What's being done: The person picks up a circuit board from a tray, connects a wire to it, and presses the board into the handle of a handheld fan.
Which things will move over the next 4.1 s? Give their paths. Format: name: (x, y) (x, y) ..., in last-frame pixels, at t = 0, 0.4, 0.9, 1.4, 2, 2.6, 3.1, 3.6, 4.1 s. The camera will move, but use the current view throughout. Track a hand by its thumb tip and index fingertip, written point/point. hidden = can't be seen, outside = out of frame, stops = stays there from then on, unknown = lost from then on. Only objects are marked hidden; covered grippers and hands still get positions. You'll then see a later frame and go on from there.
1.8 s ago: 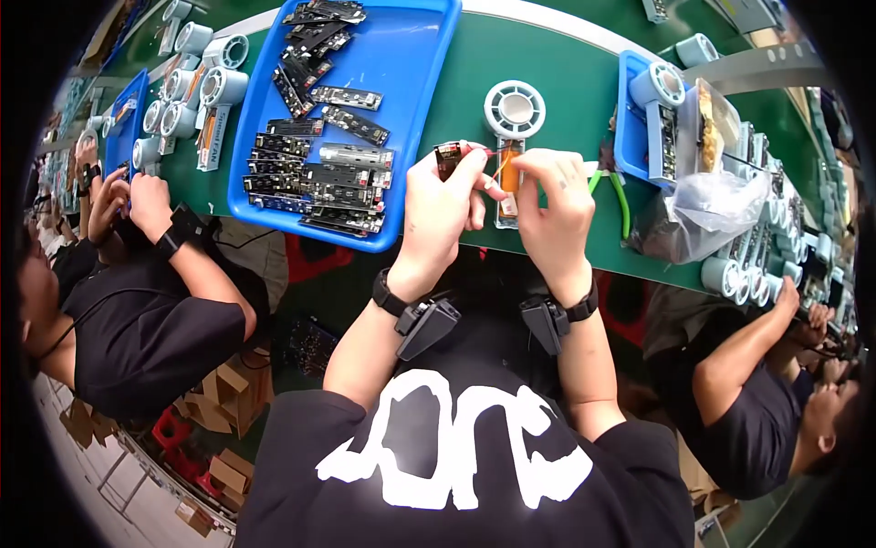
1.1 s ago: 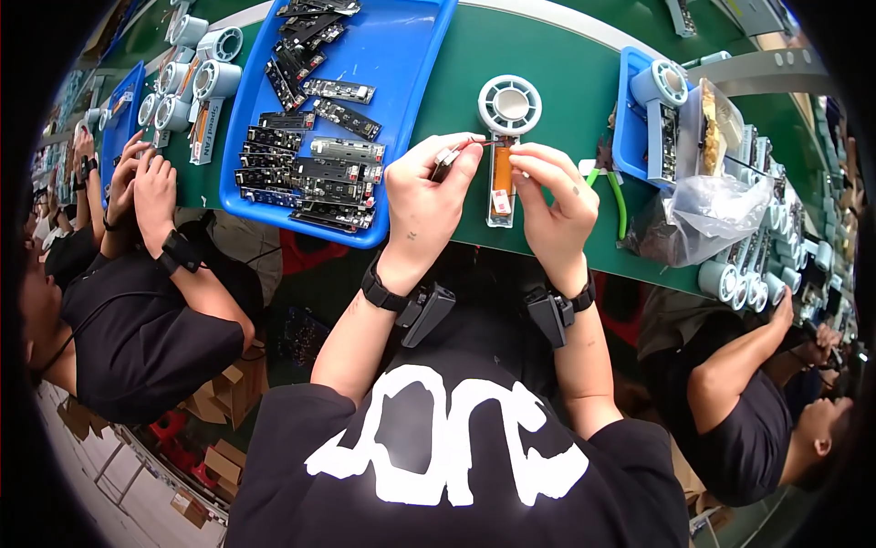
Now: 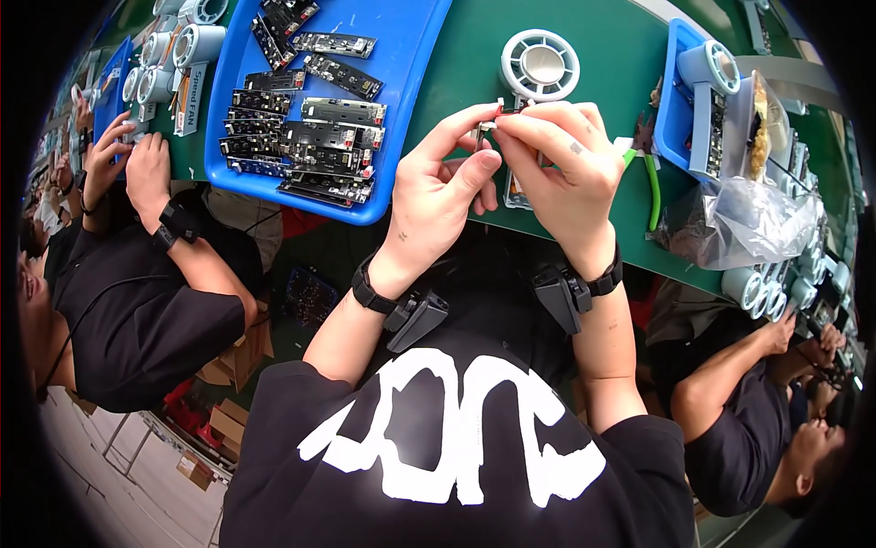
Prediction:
black circuit board: (482, 138) (484, 139) (494, 147) (487, 143) (532, 161) (565, 201) (592, 144) (587, 148) (583, 154)
left hand: (496, 156)/(496, 111) (500, 157)/(495, 106) (507, 160)/(509, 123) (492, 158)/(497, 123) (532, 166)/(532, 129) (515, 146)/(510, 110) (548, 126)/(547, 106) (562, 139)/(558, 131) (560, 140)/(561, 132)
right hand: (502, 132)/(504, 124) (504, 135)/(503, 123) (523, 142)/(521, 125) (502, 134)/(504, 119) (568, 160)/(565, 145) (545, 203)/(575, 158) (591, 157)/(591, 119) (580, 167)/(582, 120) (577, 172)/(576, 123)

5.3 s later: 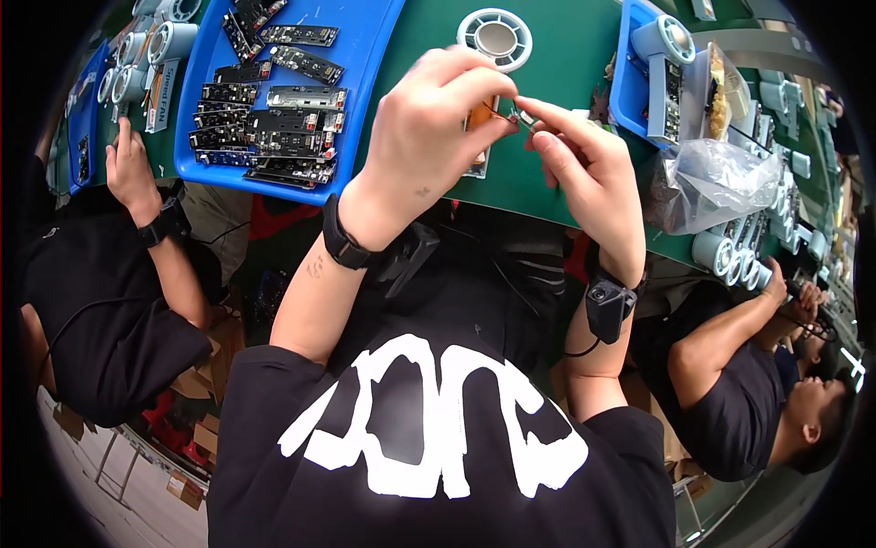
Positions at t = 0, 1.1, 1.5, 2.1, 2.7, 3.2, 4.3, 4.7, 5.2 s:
black circuit board: (527, 121) (501, 27) (500, 22) (505, 21) (532, 107) (521, 116) (518, 108) (520, 106) (519, 78)
left hand: (523, 113)/(502, 93) (505, 90)/(470, 91) (520, 107)/(497, 96) (488, 79)/(475, 74) (495, 97)/(498, 93) (499, 101)/(493, 93) (497, 97)/(490, 84) (489, 104)/(494, 80) (495, 111)/(475, 65)
right hand: (536, 135)/(523, 96) (509, 21)/(508, 4) (516, 21)/(517, 5) (518, 19)/(517, 8) (539, 118)/(532, 84) (522, 133)/(523, 98) (529, 123)/(516, 93) (530, 116)/(509, 89) (537, 83)/(525, 60)

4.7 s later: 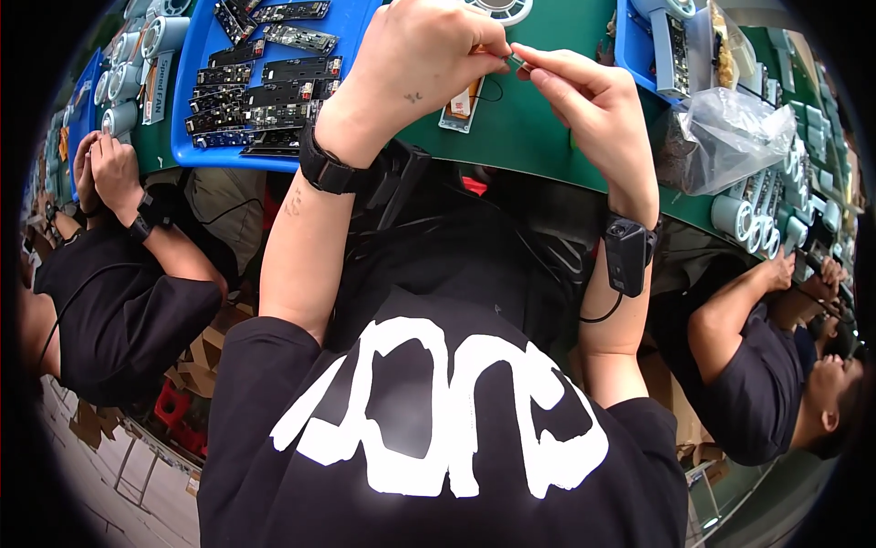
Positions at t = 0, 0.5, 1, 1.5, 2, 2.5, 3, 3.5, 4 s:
black circuit board: (524, 64) (520, 35) (533, 39) (543, 54) (523, 44) (525, 44) (511, 40) (517, 46) (501, 51)
left hand: (492, 65)/(495, 40) (499, 69)/(473, 24) (479, 46)/(475, 27) (477, 44)/(477, 28) (473, 42)/(471, 34) (474, 59)/(481, 36) (470, 80)/(489, 51) (468, 73)/(483, 41) (462, 74)/(481, 40)
right hand: (535, 74)/(511, 48) (539, 38)/(524, 18) (547, 33)/(532, 20) (546, 43)/(530, 32) (524, 49)/(520, 34) (523, 55)/(524, 43) (513, 52)/(512, 37) (518, 58)/(519, 42) (499, 61)/(506, 46)

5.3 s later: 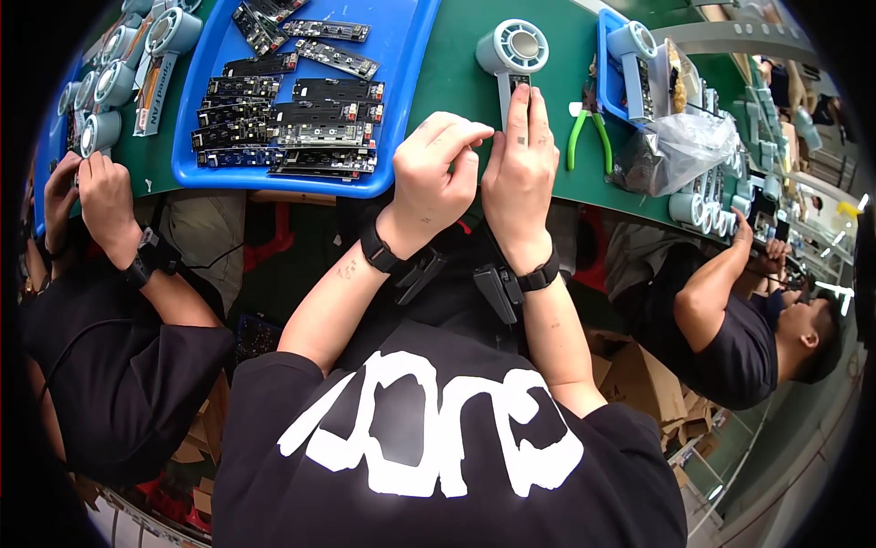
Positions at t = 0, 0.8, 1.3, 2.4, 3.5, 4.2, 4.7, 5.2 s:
light blue handheld fan: (516, 75) (514, 80) outside outside hidden hidden hidden hidden
light blue handheld fan: hidden hidden hidden outside (532, 98) stops
black circuit board: (337, 59) (337, 59) (337, 59) (337, 59) (335, 57) (332, 62) (412, 73) (466, 123)
left hand: (459, 136)/(485, 126) (465, 160)/(489, 150) (470, 162)/(486, 151) (423, 149)/(445, 130) (337, 57)/(345, 45) (332, 61)/(342, 47) (428, 62)/(448, 23) (478, 128)/(478, 93)
right hand: (500, 134)/(523, 85) (506, 144)/(515, 101) outside outside (521, 136)/(538, 115) (543, 113)/(538, 98) (504, 111)/(505, 96) (499, 113)/(504, 104)

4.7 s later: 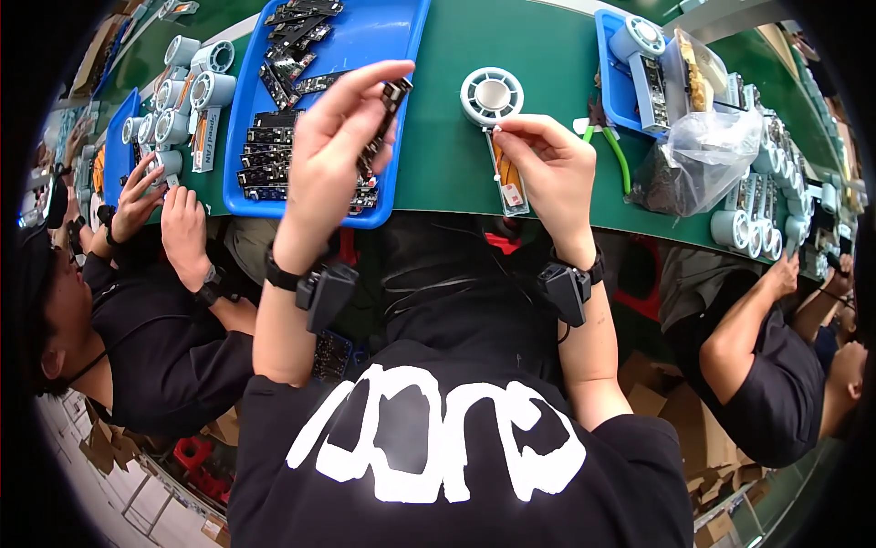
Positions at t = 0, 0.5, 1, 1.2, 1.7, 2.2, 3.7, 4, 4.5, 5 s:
black circuit board: (383, 121) (460, 155) (456, 158) (454, 152) (458, 153) (467, 179) (556, 177) (556, 177) (551, 174) (548, 173)
left hand: (392, 110)/(405, 68) (466, 159)/(469, 124) (463, 162)/(465, 127) (460, 160)/(464, 127) (459, 163)/(471, 131) (469, 181)/(466, 137) (531, 156)/(528, 147) (531, 150)/(528, 139) (520, 156)/(522, 141) (520, 162)/(521, 149)
right hand: (498, 137)/(497, 122) (487, 142)/(488, 132) (481, 147)/(482, 137) (479, 148)/(480, 137) (479, 152)/(480, 142) (522, 168)/(531, 136) (562, 192)/(550, 145) (562, 192)/(550, 145) (553, 192)/(547, 141) (554, 193)/(548, 143)

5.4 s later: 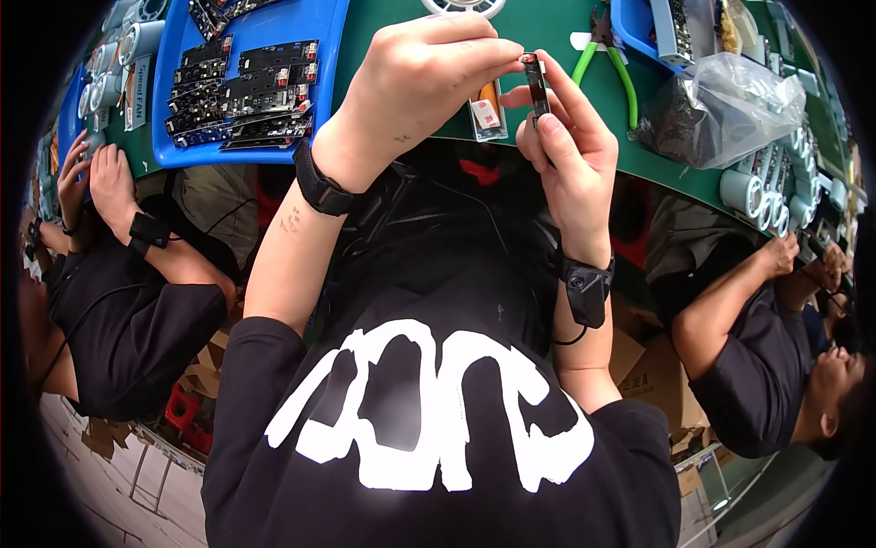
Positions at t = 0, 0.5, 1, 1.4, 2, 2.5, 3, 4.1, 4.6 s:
black circuit board: (538, 93) (534, 92) (541, 96) (542, 95) (546, 67) (525, 66) (531, 66) (524, 70) (520, 68)
left hand: (507, 71)/(517, 51) (497, 68)/(518, 47) (515, 64)/(523, 54) (511, 71)/(513, 55) (476, 47)/(473, 29) (482, 46)/(482, 32) (487, 55)/(480, 42) (492, 52)/(476, 52) (498, 53)/(489, 43)
right hand: (542, 116)/(538, 54) (526, 117)/(536, 55) (545, 124)/(535, 61) (552, 118)/(526, 60) (536, 90)/(551, 33) (515, 92)/(526, 36) (522, 92)/(539, 40) (517, 100)/(519, 48) (531, 99)/(514, 49)

